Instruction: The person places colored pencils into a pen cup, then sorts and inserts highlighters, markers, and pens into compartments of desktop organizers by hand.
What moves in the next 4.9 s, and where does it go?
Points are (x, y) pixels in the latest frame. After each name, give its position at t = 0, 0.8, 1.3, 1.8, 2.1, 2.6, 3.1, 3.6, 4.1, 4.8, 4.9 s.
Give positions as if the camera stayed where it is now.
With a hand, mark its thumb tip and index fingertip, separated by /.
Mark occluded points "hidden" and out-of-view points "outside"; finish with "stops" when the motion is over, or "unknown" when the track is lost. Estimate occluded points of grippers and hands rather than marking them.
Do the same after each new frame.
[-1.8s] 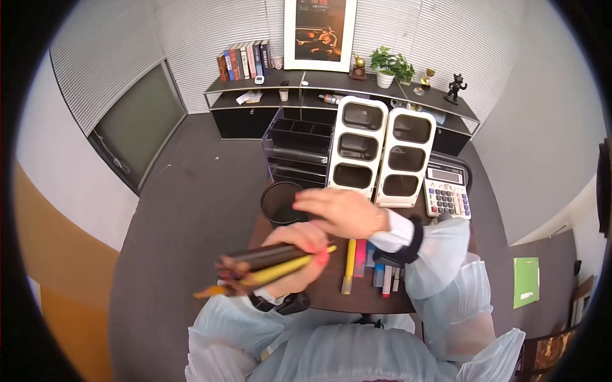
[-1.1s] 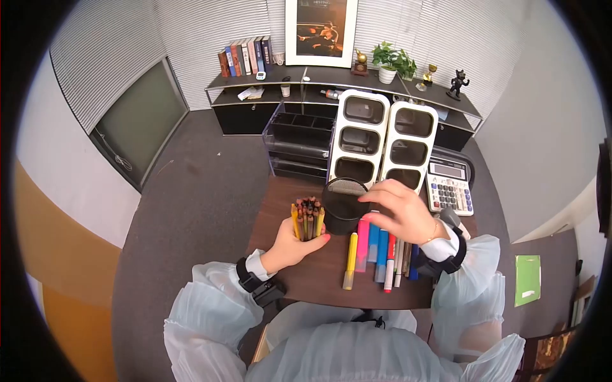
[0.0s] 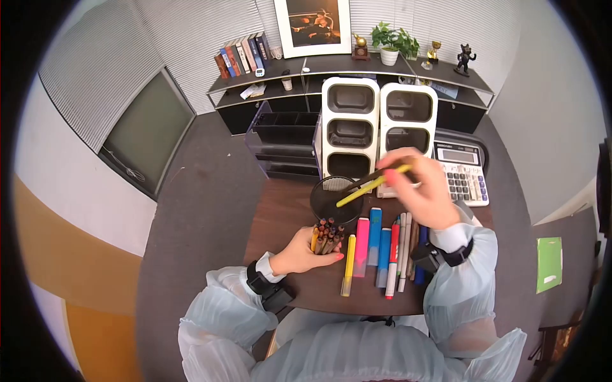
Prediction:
bunch of colored pencils: (326, 237) (323, 240) (318, 241) (317, 245) (317, 246) (316, 247) (317, 249) (316, 250) (317, 258) (323, 258) (323, 257)
right hand: (388, 174)/(386, 169) (363, 234)/(366, 218) (383, 178)/(386, 166) (350, 241)/(358, 231) (458, 169)/(451, 152) (349, 251)/(346, 236) (462, 182)/(449, 163) (348, 242)/(345, 223) (373, 256)/(371, 232) (445, 174)/(437, 159) (381, 183)/(382, 172)

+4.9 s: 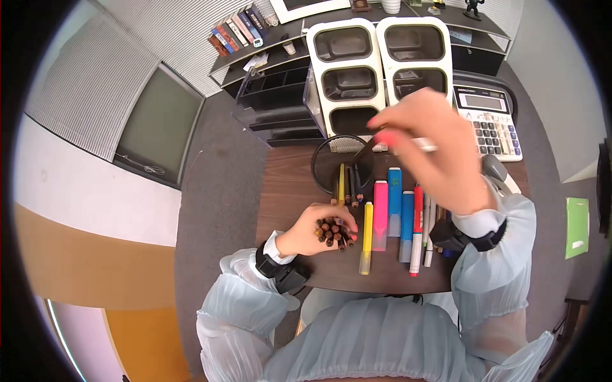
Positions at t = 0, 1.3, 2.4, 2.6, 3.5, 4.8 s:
bunch of colored pencils: (334, 232) (330, 220) (326, 221) (318, 219) (323, 214) (324, 212)
right hand: (383, 140)/(383, 125) (528, 146)/(513, 110) (362, 222)/(351, 188) (354, 250)/(346, 228) (387, 176)/(384, 150) (384, 158)/(376, 133)

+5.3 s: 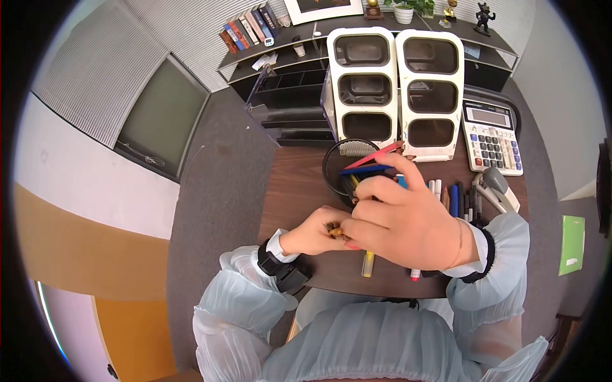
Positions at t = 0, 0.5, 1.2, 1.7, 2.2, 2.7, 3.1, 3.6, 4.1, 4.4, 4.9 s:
black mesh pen cup: (351, 170) (351, 170) (351, 170) (351, 170) (351, 170) (351, 170) (351, 170) (358, 173) (372, 179) (372, 189) (365, 182)
bunch of colored pencils: (336, 230) (339, 227) (348, 221) (351, 228) (355, 239) (436, 160) (384, 154) (397, 140) (377, 168) (365, 160) (341, 154)
left hand: (358, 245)/(356, 233) (357, 243)/(360, 233) (357, 236)/(363, 231) (348, 239)/(353, 231) (357, 244)/(360, 235) (357, 246)/(364, 236) (338, 236)/(341, 223) (360, 195)/(342, 116) (383, 205)/(378, 117) (385, 172)/(384, 146) (354, 154)/(292, 108)
right hand: (363, 240)/(353, 226) (387, 234)/(381, 211) (386, 185)/(385, 147) (339, 258)/(331, 237) (366, 260)/(356, 238) (470, 162)/(476, 135) (394, 138)/(402, 131) (417, 108)/(425, 103) (386, 163)/(378, 136) (458, 141)/(442, 97) (469, 124)/(462, 89)

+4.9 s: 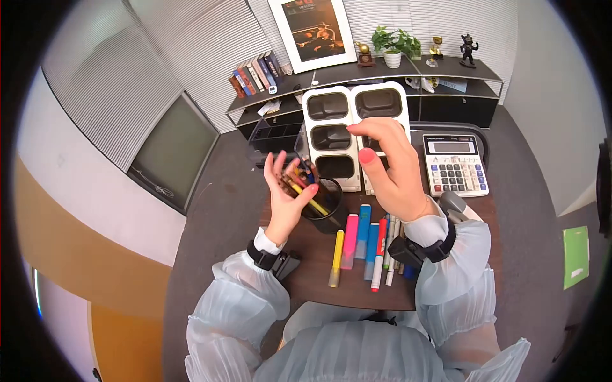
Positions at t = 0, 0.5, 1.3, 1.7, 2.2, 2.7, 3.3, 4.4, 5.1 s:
black mesh pen cup: (325, 207) (311, 210) (284, 207) stops
bunch of colored pencils: (306, 186) (299, 190) (266, 188) stops
yellow highlighter: (337, 258) (337, 258) (337, 258) hidden hidden hidden (327, 242) stops
pink highlighter: (349, 242) (349, 242) (349, 242) (346, 218) (350, 224) (351, 226) (322, 192) (362, 111) (380, 103)
blue highlighter: (362, 231) (362, 231) (362, 231) (357, 222) (364, 228) (369, 220) (390, 126) hidden (345, 114)
blue highlighter: (371, 251) (371, 251) (371, 251) (355, 239) (347, 244) (350, 239) (337, 208) (348, 225) (347, 224)
left hand: (314, 186)/(272, 153) (318, 220)/(275, 174) (368, 254)/(344, 212) (347, 260)/(332, 206) (336, 258)/(340, 213) (338, 250)/(338, 226) (344, 217)/(348, 197) (360, 232)/(368, 217) (359, 226)/(368, 210)
right hand: (357, 153)/(356, 130) (352, 155)/(354, 135) (378, 148)/(377, 124) (385, 149)/(384, 124) (381, 150)/(378, 128) (366, 152)/(365, 137) (394, 122)/(405, 109) (405, 114)/(404, 103) (408, 106)/(405, 97)

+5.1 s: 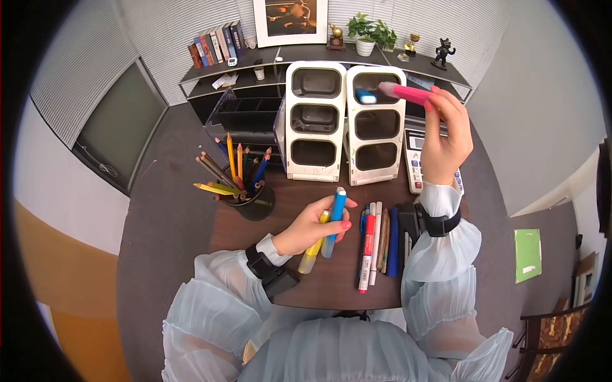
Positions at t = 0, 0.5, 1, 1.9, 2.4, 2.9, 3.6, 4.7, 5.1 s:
yellow highlighter: (314, 244) (314, 243) (313, 244) (313, 237) (314, 235) (319, 229) (384, 92) stops
pink highlighter: (408, 94) (372, 96) stops
blue highlighter: (334, 222) (334, 221) (333, 222) (421, 96) (387, 101) stops
red and white marker: (366, 253) (366, 253) (366, 253) (366, 253) (366, 253) (366, 253) (366, 253) (366, 232) (344, 237)
left hand: (348, 225)/(355, 206) (348, 225)/(354, 207) (348, 225)/(354, 207) (332, 198)/(341, 199) (291, 177)/(336, 187) (283, 179)/(340, 189) (337, 206)/(348, 204) (382, 246)/(349, 234) (393, 241)/(372, 226)
right hand: (428, 103)/(430, 93) (392, 129)/(411, 100) (386, 134)/(403, 109) (442, 103)/(448, 89) (383, 128)/(383, 109) (328, 216)/(331, 198) (400, 113)/(407, 91) (459, 112)/(467, 97) (466, 113)/(473, 98)

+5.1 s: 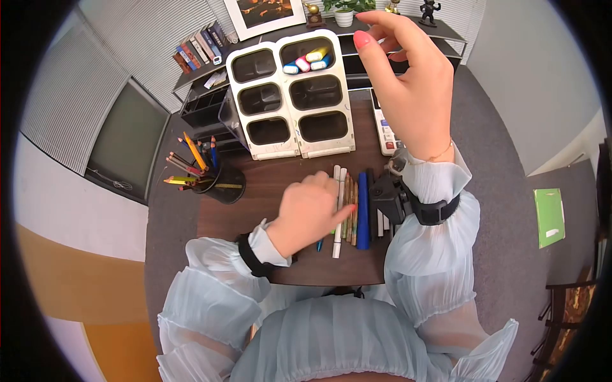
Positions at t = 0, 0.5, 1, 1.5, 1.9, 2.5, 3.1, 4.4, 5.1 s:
red and white marker: (301, 210) (273, 218) (273, 218) (273, 218) (273, 218) (273, 218) (273, 218) (284, 183) (257, 191)
bunch of brown pens: (351, 210) (351, 191) (283, 159) (325, 82) (313, 98) stops
dark blue marker: (363, 211) (363, 211) (363, 211) (363, 211) (363, 211) (363, 211) (350, 183) (320, 135) (266, 144)
black marker: (372, 196) (372, 196) (372, 196) (372, 196) (372, 196) (372, 196) (355, 187) (314, 142) (260, 149)
blue ballpoint pen: (319, 244) (319, 244) (319, 244) (319, 244) (319, 244) (319, 244) (319, 244) (292, 187) (272, 180)
white pen with green tip: (337, 186) (318, 174) (309, 196) (309, 196) (309, 196) (309, 196) (309, 196) (310, 189) (308, 162)
white pen: (339, 212) (324, 178) (314, 200) (314, 200) (314, 200) (314, 200) (314, 200) (314, 190) (295, 187)
left hand: (354, 211)/(329, 196) (346, 211)/(331, 207) (290, 174)/(293, 164) (284, 173)/(287, 167) (289, 176)/(291, 174) (289, 177)/(288, 174) (283, 173)/(281, 169) (309, 221)/(286, 193) (280, 197)/(271, 177)
right hand: (360, 41)/(366, 21) (354, 45)/(361, 27) (276, 156)/(283, 140) (319, 80)/(322, 62) (319, 118)/(311, 96) (357, 217)/(356, 192) (348, 202)/(348, 177) (333, 140)/(324, 123) (279, 200)/(295, 117)

